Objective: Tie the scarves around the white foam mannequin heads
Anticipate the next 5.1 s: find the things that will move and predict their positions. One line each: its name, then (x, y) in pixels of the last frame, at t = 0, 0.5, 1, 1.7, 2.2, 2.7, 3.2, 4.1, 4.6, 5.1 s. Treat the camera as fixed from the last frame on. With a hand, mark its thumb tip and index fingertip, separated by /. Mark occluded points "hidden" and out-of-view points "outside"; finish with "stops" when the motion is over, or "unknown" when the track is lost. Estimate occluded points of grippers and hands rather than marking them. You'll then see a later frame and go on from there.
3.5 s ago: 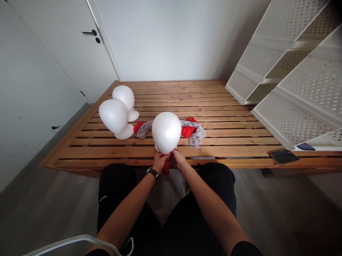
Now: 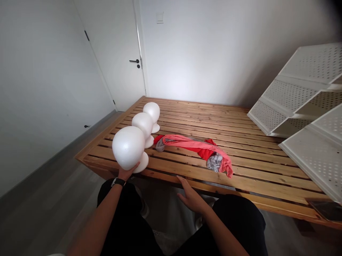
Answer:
left hand: (139, 163)/(131, 158) (139, 161)/(132, 157) (144, 175)/(133, 167) (166, 183)/(170, 165) stops
right hand: (180, 194)/(178, 176) (180, 191)/(176, 175) (187, 192)/(183, 174) (198, 190)/(199, 168) stops

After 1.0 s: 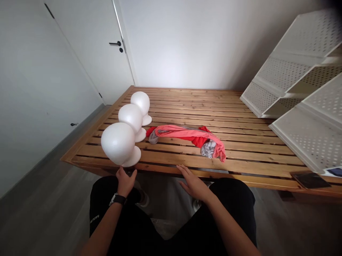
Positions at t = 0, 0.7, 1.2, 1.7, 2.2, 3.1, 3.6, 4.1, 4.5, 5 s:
left hand: (137, 172)/(125, 165) (161, 176)/(164, 158) stops
right hand: (182, 183)/(176, 167) (193, 179)/(193, 158) stops

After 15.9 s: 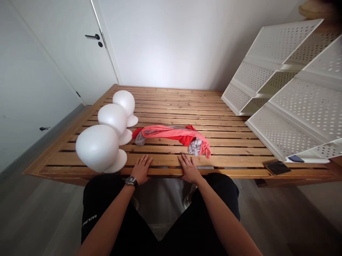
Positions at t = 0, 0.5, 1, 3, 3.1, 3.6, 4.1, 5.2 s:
white foam mannequin head: (99, 149) (99, 149) (95, 147) (166, 135) stops
coral pink scarf: (175, 133) (175, 133) (175, 133) (175, 133) (175, 133) (182, 132) (191, 108) (200, 166)
left hand: (149, 178)/(152, 158) (122, 170)/(111, 169) (118, 159)/(106, 156) (160, 155)/(152, 144) (151, 151)/(150, 141) (150, 134)/(150, 132) (210, 77)/(208, 79) (306, 76)/(264, 97)
right hand: (181, 178)/(179, 157) (180, 178)/(179, 157) (180, 178)/(179, 157) (180, 177)/(179, 157) (180, 177)/(179, 157) (180, 177)/(179, 157) (179, 178)/(178, 157) (197, 244)/(182, 232)

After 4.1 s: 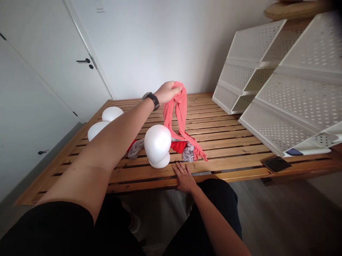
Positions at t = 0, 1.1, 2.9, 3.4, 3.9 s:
coral pink scarf: (179, 116) (179, 193) (152, 171) (150, 170) (150, 174)
left hand: (185, 87)/(184, 89) (221, 100)/(199, 118) (161, 170)/(163, 166) (162, 170)/(161, 168) (158, 168)/(153, 169)
right hand: (176, 189)/(173, 166) outside (163, 170)/(165, 167) (160, 174)/(161, 175) (167, 171)/(165, 169)

